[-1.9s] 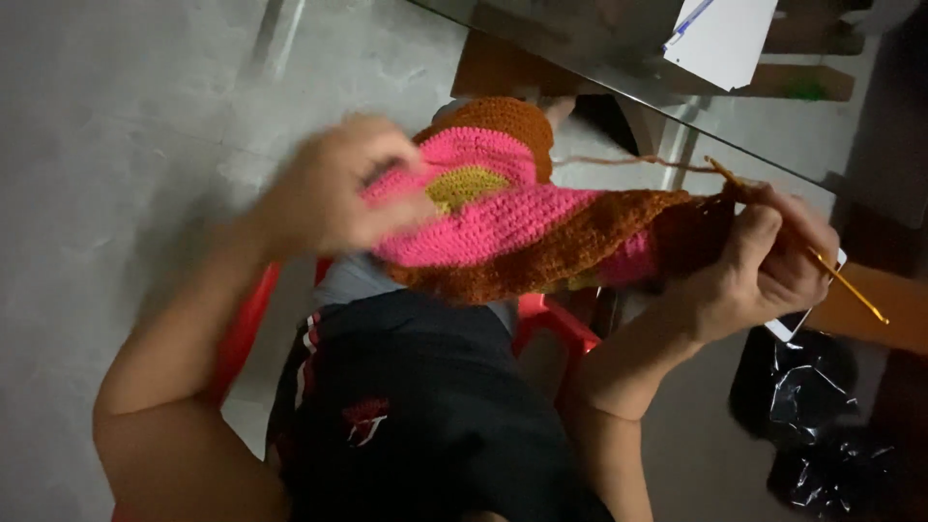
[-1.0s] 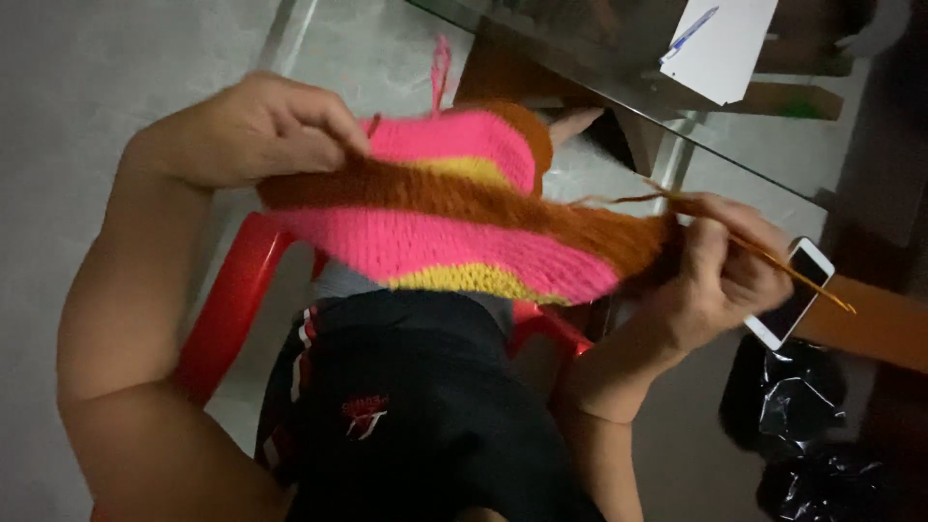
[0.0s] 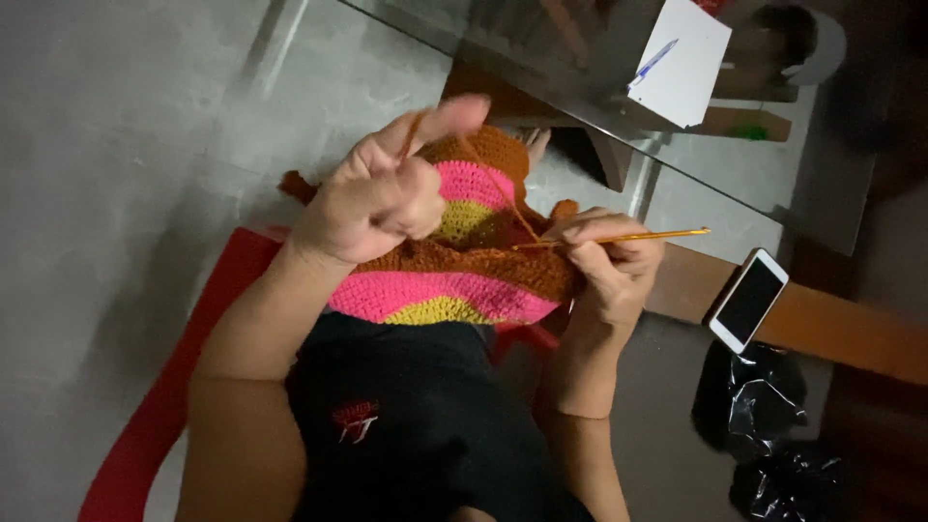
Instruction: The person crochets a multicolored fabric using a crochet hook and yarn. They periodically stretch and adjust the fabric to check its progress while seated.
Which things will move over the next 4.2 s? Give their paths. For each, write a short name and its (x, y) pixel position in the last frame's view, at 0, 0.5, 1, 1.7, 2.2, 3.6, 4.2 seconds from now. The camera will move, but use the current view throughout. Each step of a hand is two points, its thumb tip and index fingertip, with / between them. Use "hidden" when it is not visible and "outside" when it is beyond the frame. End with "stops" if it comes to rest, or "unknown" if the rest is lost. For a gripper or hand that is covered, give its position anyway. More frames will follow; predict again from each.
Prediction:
pink, brown and yellow crocheted fabric: (464, 239) (470, 246) (453, 271) (445, 213) (441, 224) (437, 205) (434, 199)
gold crochet hook: (612, 238) (588, 227) (568, 242) (513, 283) (550, 241) (518, 284) (555, 285)
left hand: (429, 187)/(467, 134) (465, 201)/(474, 197) (458, 235)/(481, 239) (485, 278)/(444, 160) (470, 275)/(479, 182) (471, 261)/(466, 189) (465, 279)/(474, 207)
right hand: (563, 237)/(568, 237) (558, 234)/(561, 228) (527, 245)/(533, 232) (509, 258)/(488, 243) (531, 240)/(529, 245) (486, 275)/(488, 254) (548, 281)/(532, 276)

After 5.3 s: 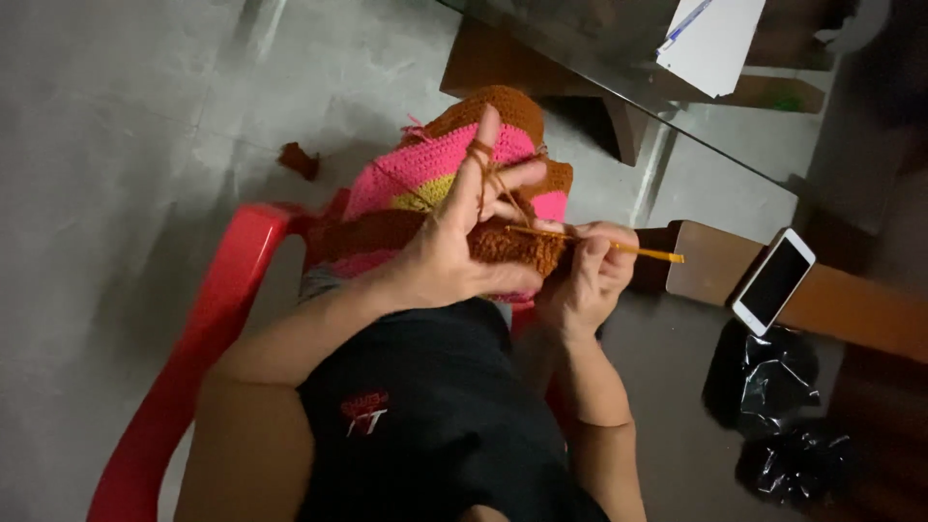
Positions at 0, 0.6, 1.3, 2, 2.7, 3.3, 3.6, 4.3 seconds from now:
pink, brown and yellow crocheted fabric: (457, 188) (459, 182) (466, 171) (462, 169) (462, 173) (461, 169) (459, 178) (470, 167)
gold crochet hook: (597, 244) (547, 263) (598, 262) (557, 263) (602, 252) (584, 300) (619, 287) (614, 236)
left hand: (537, 279)/(485, 115) (522, 254)/(492, 133) (498, 272)/(525, 179) (502, 266)/(507, 173) (496, 264)/(514, 194) (513, 263)/(524, 197) (508, 260)/(517, 222) (496, 238)/(526, 174)
right hand: (598, 238)/(584, 237) (544, 274)/(537, 258) (614, 265)/(584, 258) (554, 257)/(543, 240) (605, 246)/(586, 252) (556, 309)/(546, 284) (620, 290)/(588, 287) (621, 235)/(601, 237)

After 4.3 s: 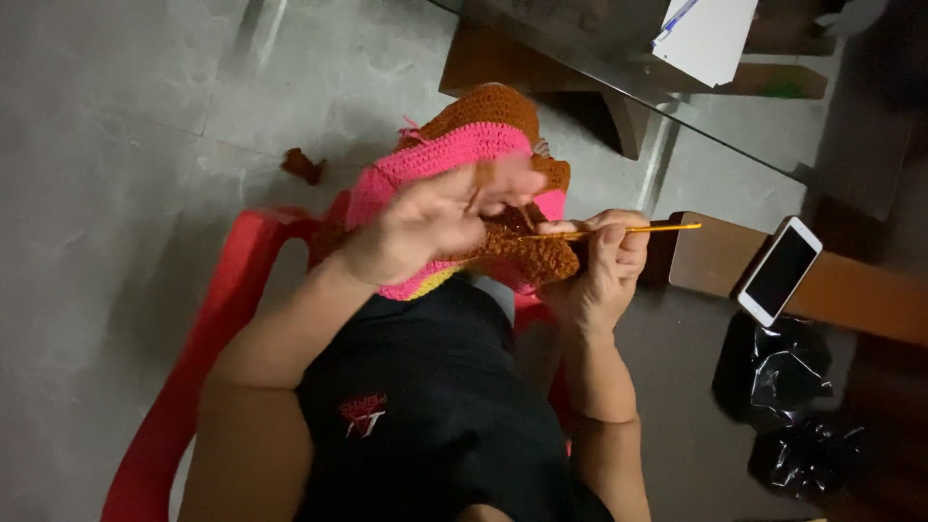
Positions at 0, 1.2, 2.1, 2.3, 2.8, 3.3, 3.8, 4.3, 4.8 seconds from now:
pink, brown and yellow crocheted fabric: (464, 167) (463, 168) (465, 178) (465, 170) (456, 185) (460, 176) (461, 177) (465, 175) (471, 171)
gold crochet hook: (609, 231) (619, 254) (616, 264) (612, 252) (606, 230) (610, 249) (596, 284) (615, 306) (627, 254)
left hand: (487, 235)/(515, 171) (513, 258)/(511, 159) (497, 272)/(537, 215) (520, 272)/(538, 197) (513, 276)/(504, 149) (519, 267)/(526, 172) (507, 252)/(521, 184) (509, 254)/(519, 210) (500, 223)/(506, 206)
right hand: (615, 230)/(596, 232) (627, 258)/(599, 250) (630, 268)/(599, 264) (612, 249)/(589, 245) (618, 225)/(601, 234) (622, 254)/(596, 247) (588, 274)/(590, 271) (615, 314)/(584, 296) (633, 253)/(611, 253)

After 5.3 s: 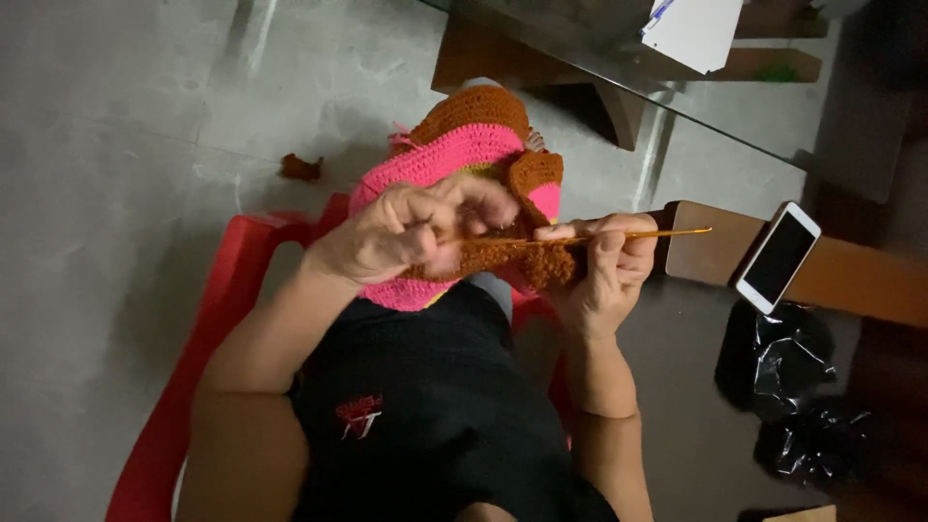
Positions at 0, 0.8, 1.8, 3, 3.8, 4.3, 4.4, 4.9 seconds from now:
pink, brown and yellow crocheted fabric: (464, 171) (447, 181) (452, 172) (453, 178) (472, 196) (469, 198) (457, 191) (453, 186)
gold crochet hook: (618, 236) (547, 263) (612, 256) (605, 241) (615, 215) (609, 218) (614, 216) (559, 258)
left hand: (441, 249)/(446, 253) (532, 252)/(516, 184) (496, 253)/(512, 230) (505, 263)/(528, 189) (418, 186)/(432, 223) (455, 231)/(467, 167) (500, 276)/(504, 137) (506, 258)/(479, 140)
right hand: (620, 234)/(600, 239) (542, 264)/(545, 252) (613, 259)/(597, 250) (621, 241)/(597, 237) (633, 207)/(611, 217) (615, 215)/(604, 223) (618, 212)/(606, 220) (546, 250)/(543, 243)

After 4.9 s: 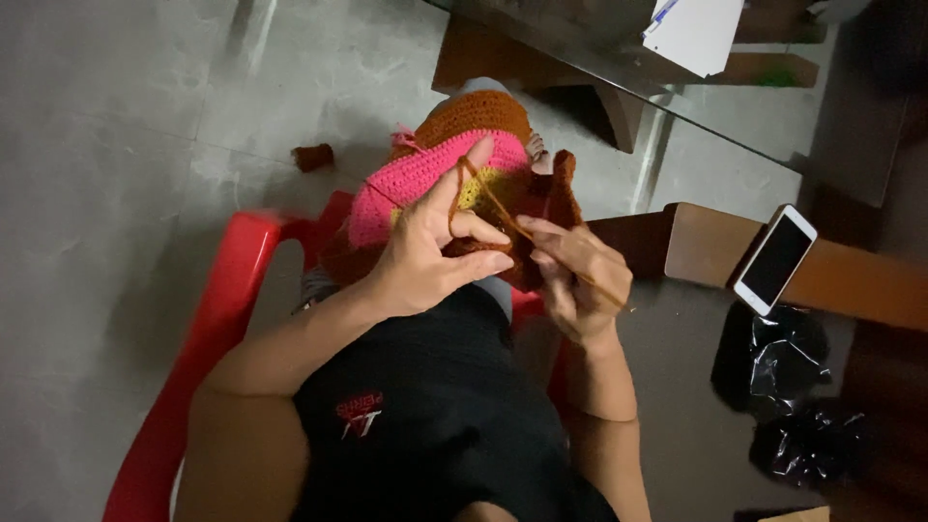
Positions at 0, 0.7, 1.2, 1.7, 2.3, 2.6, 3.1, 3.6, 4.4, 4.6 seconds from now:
gold crochet hook: (563, 258) (582, 239) (598, 263) (554, 284) (575, 269) (595, 235) (601, 235) (547, 259) (562, 244) (551, 263)
left hand: (510, 258)/(484, 140) (503, 248)/(508, 177) (497, 238)/(505, 207) (510, 257)/(520, 200) (513, 256)/(510, 223) (475, 219)/(472, 211) (516, 276)/(496, 131) (513, 247)/(480, 135) (530, 263)/(523, 165) (522, 251)/(515, 161)
right hand: (549, 250)/(547, 243) (584, 233)/(569, 230) (584, 242)/(560, 263) (530, 288)/(531, 277) (570, 269)/(561, 259) (601, 231)/(583, 234) (611, 232)/(599, 235) (523, 261)/(533, 250) (545, 251)/(544, 237) (525, 268)/(535, 254)

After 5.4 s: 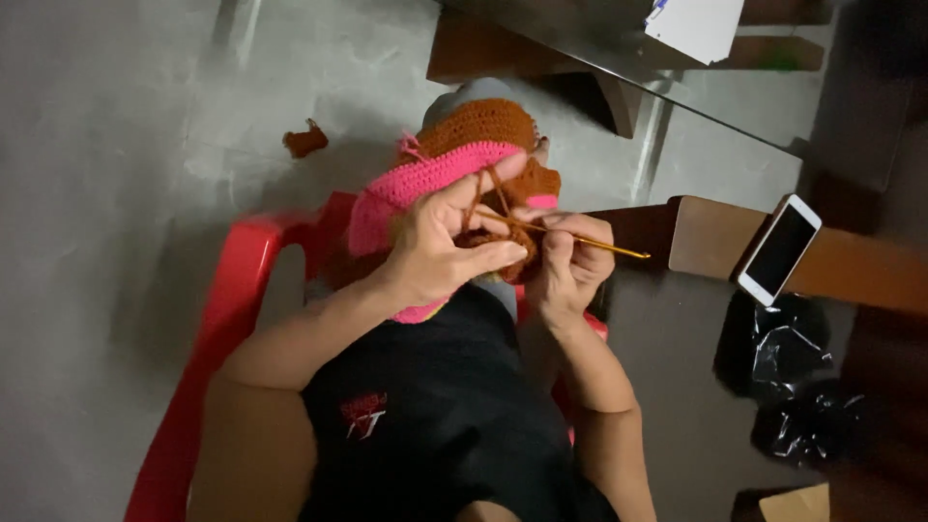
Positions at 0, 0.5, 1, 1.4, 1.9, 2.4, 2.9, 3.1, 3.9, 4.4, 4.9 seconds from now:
pink, brown and yellow crocheted fabric: (452, 181) (476, 184) (485, 188) (483, 204) (480, 200) (474, 200) (472, 196) (479, 199) (471, 195) (462, 190) (460, 182)
gold crochet hook: (566, 235) (548, 249) (604, 226) (591, 273) (510, 298) (500, 294) (562, 313) (573, 297) (568, 277) (528, 284) (533, 270)
left hand: (524, 263)/(521, 161) (489, 222)/(495, 130) (489, 238)/(517, 165) (477, 253)/(505, 185) (479, 262)/(491, 169) (471, 264)/(474, 166) (465, 258)/(475, 191) (467, 256)/(478, 198) (487, 289)/(485, 139) (477, 271)/(498, 166) (480, 265)/(495, 196)
right hand: (569, 230)/(561, 228) (529, 218)/(525, 221) (616, 217)/(597, 219) (576, 258)/(568, 265) (474, 279)/(490, 273) (479, 283)/(492, 270) (556, 316)/(528, 304) (564, 295)/(545, 282) (557, 267)/(550, 258) (508, 296)/(505, 272) (525, 276)/(517, 262)

